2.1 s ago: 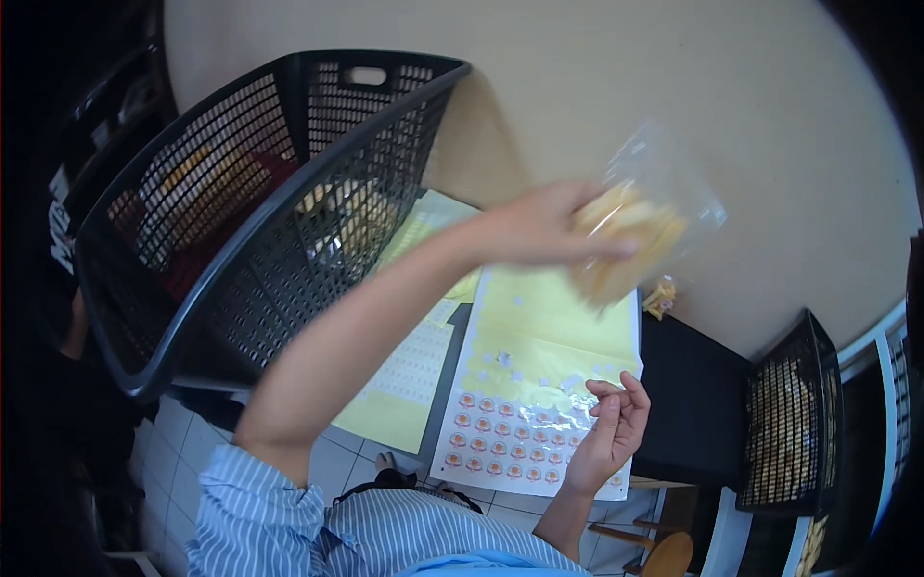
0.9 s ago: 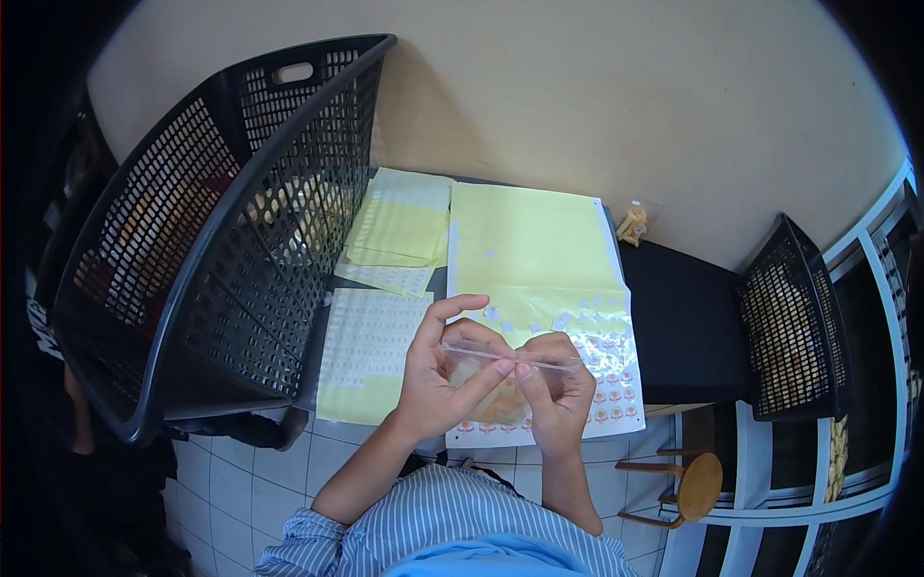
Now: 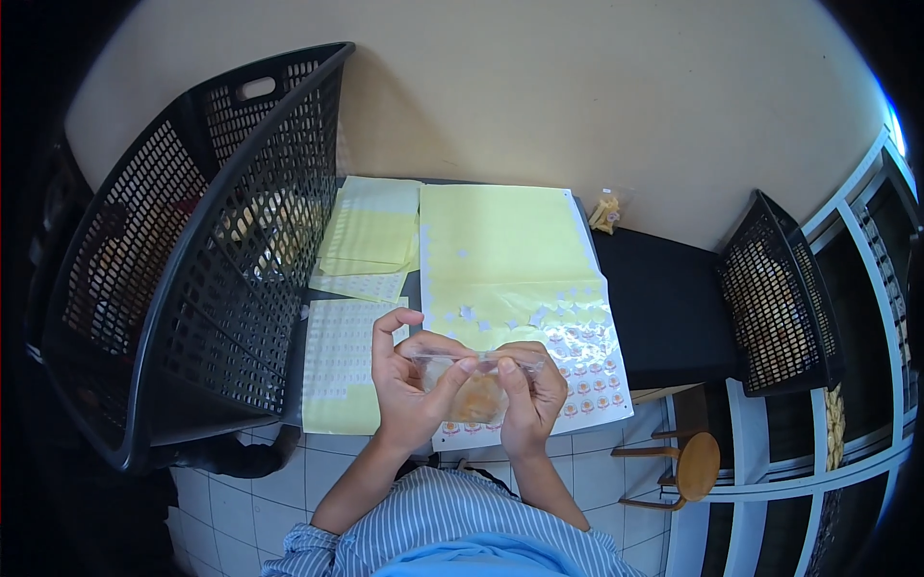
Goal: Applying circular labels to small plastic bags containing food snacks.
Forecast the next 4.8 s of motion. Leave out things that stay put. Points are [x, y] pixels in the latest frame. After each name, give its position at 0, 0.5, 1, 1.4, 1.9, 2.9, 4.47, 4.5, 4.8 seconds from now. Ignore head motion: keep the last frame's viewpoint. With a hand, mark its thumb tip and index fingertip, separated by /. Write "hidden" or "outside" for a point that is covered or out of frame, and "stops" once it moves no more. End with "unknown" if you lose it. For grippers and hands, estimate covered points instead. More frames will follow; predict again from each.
clear zip bag of yellow snack sticks: [474, 389] [478, 384] [464, 377] [425, 385] [361, 465] [363, 500] [335, 508] [334, 508] [349, 464]
yellow-backed sheet of small white labels: [349, 362] [349, 362] [349, 362] [349, 362] [349, 362] [362, 396] [357, 363] stops
small white rectangular label: hidden hidden hidden hidden hidden hidden [357, 379] [354, 378] [398, 477]
left hand: [470, 360]/[417, 312] [448, 345]/[414, 293] [416, 330]/[381, 278] [385, 360]/[327, 305] [371, 459]/[319, 404] [347, 448]/[340, 430] [287, 458]/[284, 450] [287, 455]/[284, 447] [288, 414]/[288, 408]
right hand: [504, 362]/[490, 360] [531, 359]/[509, 355] [522, 356]/[491, 353] [482, 363]/[457, 356] [390, 466]/[384, 448] [361, 440]/[351, 424] [361, 385]/[364, 379] [359, 388]/[362, 383] [390, 471]/[370, 461]

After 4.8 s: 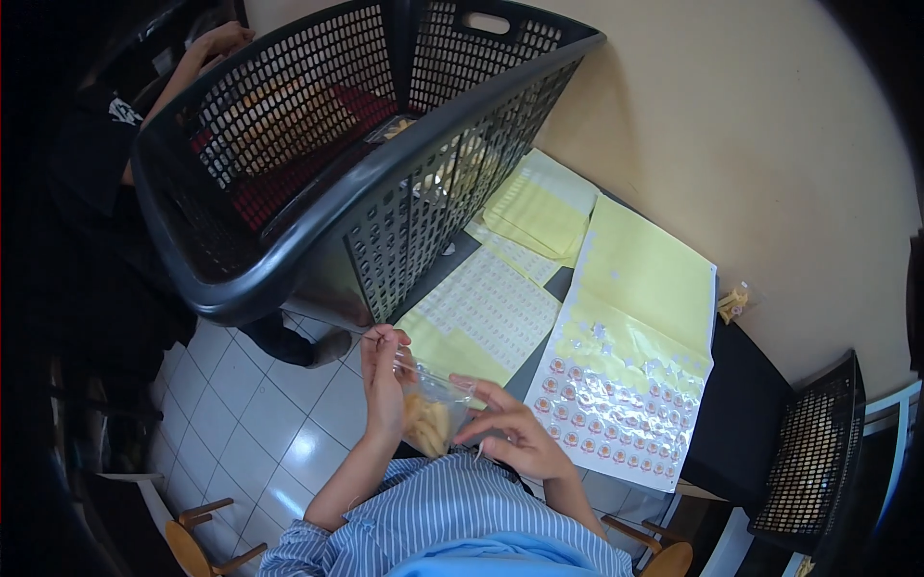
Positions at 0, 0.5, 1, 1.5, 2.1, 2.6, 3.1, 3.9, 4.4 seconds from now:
clear zip bag of yellow snack sticks: [430, 413] [532, 400] [546, 395] [568, 425] [613, 430] [592, 410] [584, 405] [601, 438] [507, 384]
small white rectangular label: [479, 449] [592, 424] [624, 397] [633, 421] [607, 402] [592, 392] [585, 384] hidden hidden
left hand: [390, 334]/[391, 328] [528, 382]/[543, 348] [546, 375]/[548, 351] [569, 407]/[568, 382] [599, 422]/[613, 387] [585, 406]/[600, 364] [574, 397]/[594, 351] [579, 425]/[599, 380] [490, 342]/[504, 338]
right hand: [476, 440]/[458, 421] [593, 417]/[568, 370] [636, 402]/[646, 368] [632, 419]/[655, 390] [612, 405]/[637, 380] [598, 394]/[629, 365] [587, 384]/[635, 348] [585, 405]/[644, 364] [593, 427]/[610, 408]

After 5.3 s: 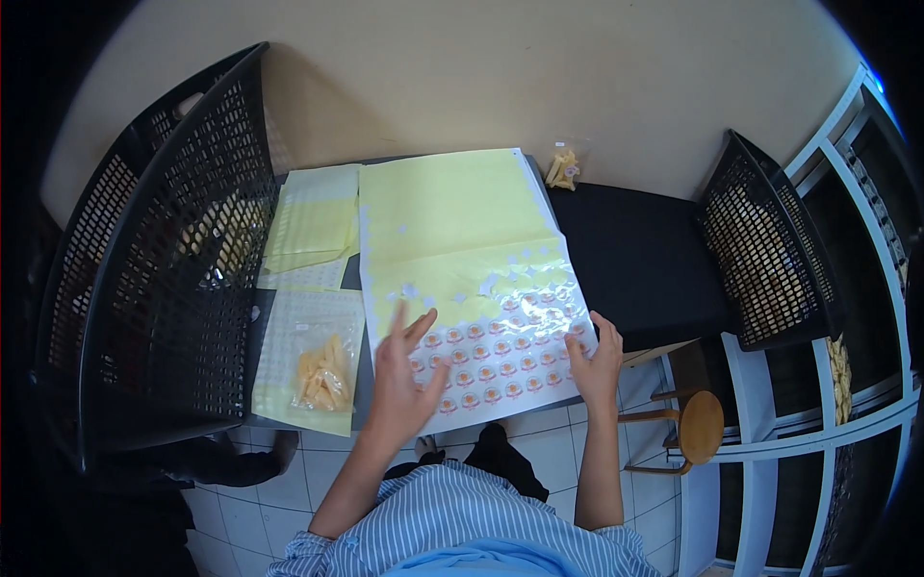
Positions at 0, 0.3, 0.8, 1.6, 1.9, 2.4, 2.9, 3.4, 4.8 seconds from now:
left hand: [445, 365]/[417, 311] [530, 353]/[529, 314] [553, 320]/[544, 283] [565, 310]/[554, 284] [566, 306]/[555, 286] [566, 305]/[555, 278] [561, 295]/[554, 283] [559, 295]/[554, 285] [552, 332]/[547, 294]
right hand: [570, 337]/[593, 315] [571, 312]/[587, 293] [561, 313]/[565, 300] [566, 289]/[561, 276] [567, 287]/[558, 275] [561, 287]/[554, 275] [561, 285]/[556, 269] [563, 281]/[561, 264] [568, 294]/[566, 291]

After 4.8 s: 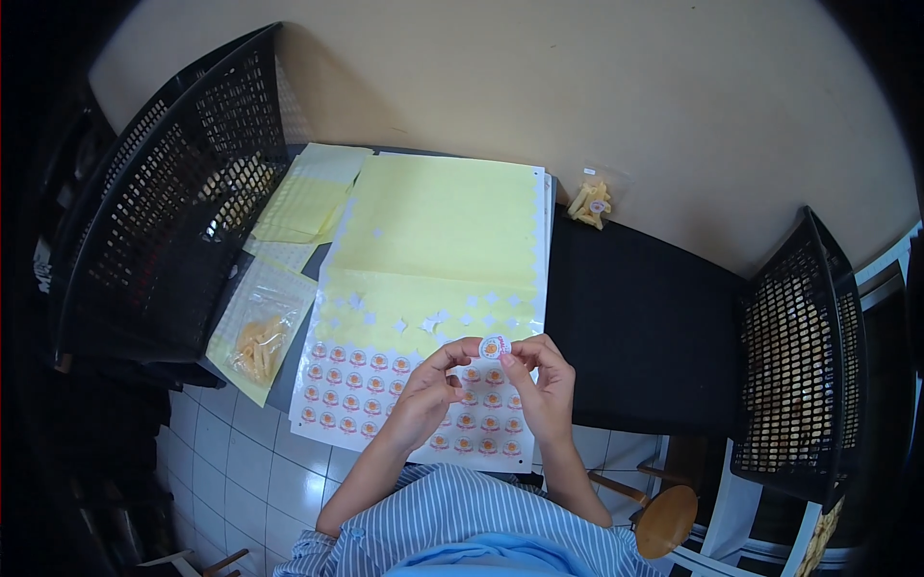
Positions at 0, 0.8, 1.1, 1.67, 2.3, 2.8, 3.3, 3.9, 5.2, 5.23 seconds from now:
clear zip bag of yellow snack sticks: [264, 335] [264, 331] [310, 308] [359, 301] [358, 302] [377, 309] [417, 314] [594, 264] [592, 208] [592, 208]
round white and orange sticker: [494, 348] [426, 344] [376, 338] [370, 319] [374, 320] [385, 321] [419, 331] [582, 277] [593, 223] [593, 223]
small white rectangular label: hidden hidden hidden [375, 249] [374, 249] [390, 254] [432, 268] [618, 223] [588, 190] [588, 190]
left hand: [460, 396]/[481, 349] [262, 357]/[239, 349] [300, 344]/[267, 321] [353, 342]/[322, 313] [359, 344]/[328, 315] [372, 347]/[340, 320] [402, 358]/[369, 326] [408, 378]/[358, 318] [294, 374]/[282, 357] [291, 374]/[279, 357]
right hand: [505, 358]/[506, 353] [421, 367]/[429, 351] [370, 345]/[377, 337] [370, 317]/[380, 314] [377, 319]/[386, 314] [394, 319]/[412, 318] [407, 334]/[466, 268] [573, 298]/[597, 267] [611, 234]/[632, 221] [616, 235]/[640, 223]

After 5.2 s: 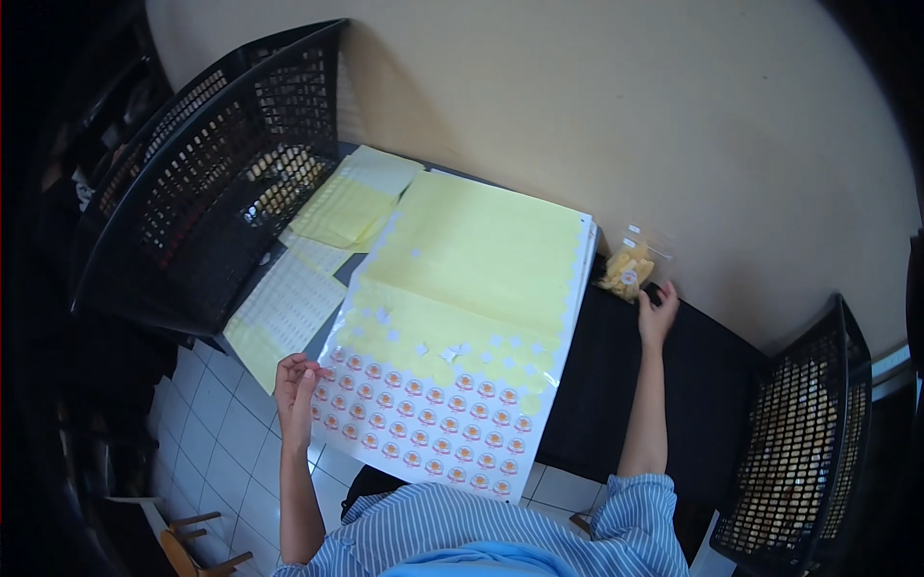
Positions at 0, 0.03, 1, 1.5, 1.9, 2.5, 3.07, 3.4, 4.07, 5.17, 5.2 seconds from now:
clear zip bag of yellow snack sticks: hidden hidden [289, 121] [289, 121] [289, 121] [293, 122] [259, 52] outside [295, 400] [203, 355] [200, 354]
left hand: [307, 373]/[298, 354] [305, 373]/[296, 354] [154, 85]/[154, 84] [262, 161]/[278, 130] [296, 138]/[311, 98] [304, 124]/[316, 97] [281, 30]/[280, 22] outside [320, 357]/[325, 249] [242, 335]/[220, 240] [240, 333]/[218, 237]
right hand: [644, 292]/[667, 282] [649, 293]/[674, 285] [330, 336]/[326, 305] [315, 339]/[319, 307] [319, 331]/[329, 305] [311, 332]/[320, 302] [313, 340]/[320, 306] [331, 346]/[338, 316] [376, 402]/[429, 365] [258, 348]/[263, 344] [255, 347]/[261, 343]

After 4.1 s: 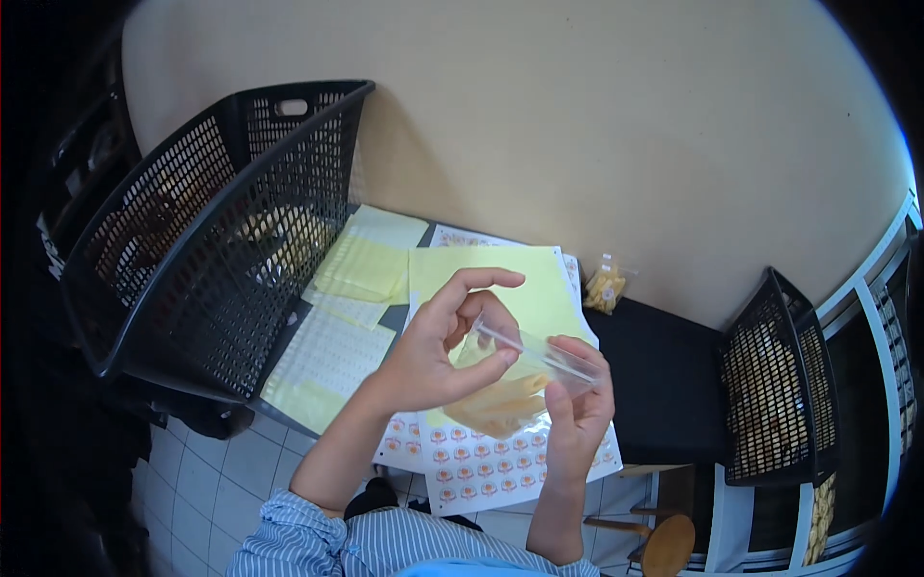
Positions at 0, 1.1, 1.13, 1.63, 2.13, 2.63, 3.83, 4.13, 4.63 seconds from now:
clear zip bag of yellow snack sticks: [513, 387] [374, 388] [371, 387] [360, 381] [352, 376] [360, 379] [363, 442] [402, 432] [464, 404]
left hand: [512, 355]/[518, 277] [399, 366]/[351, 280] [396, 364]/[345, 278] [363, 349]/[330, 274] [337, 336]/[306, 262] [340, 326]/[313, 260] [417, 389]/[415, 375] [482, 403]/[481, 378] [532, 427]/[536, 384]
right hand: [542, 383]/[568, 349] [418, 374]/[426, 368] [416, 373]/[424, 368] [414, 369]/[419, 366] [425, 362]/[420, 354] [447, 366]/[425, 356] [436, 498]/[446, 471] [562, 437]/[593, 425] [550, 418]/[583, 407]

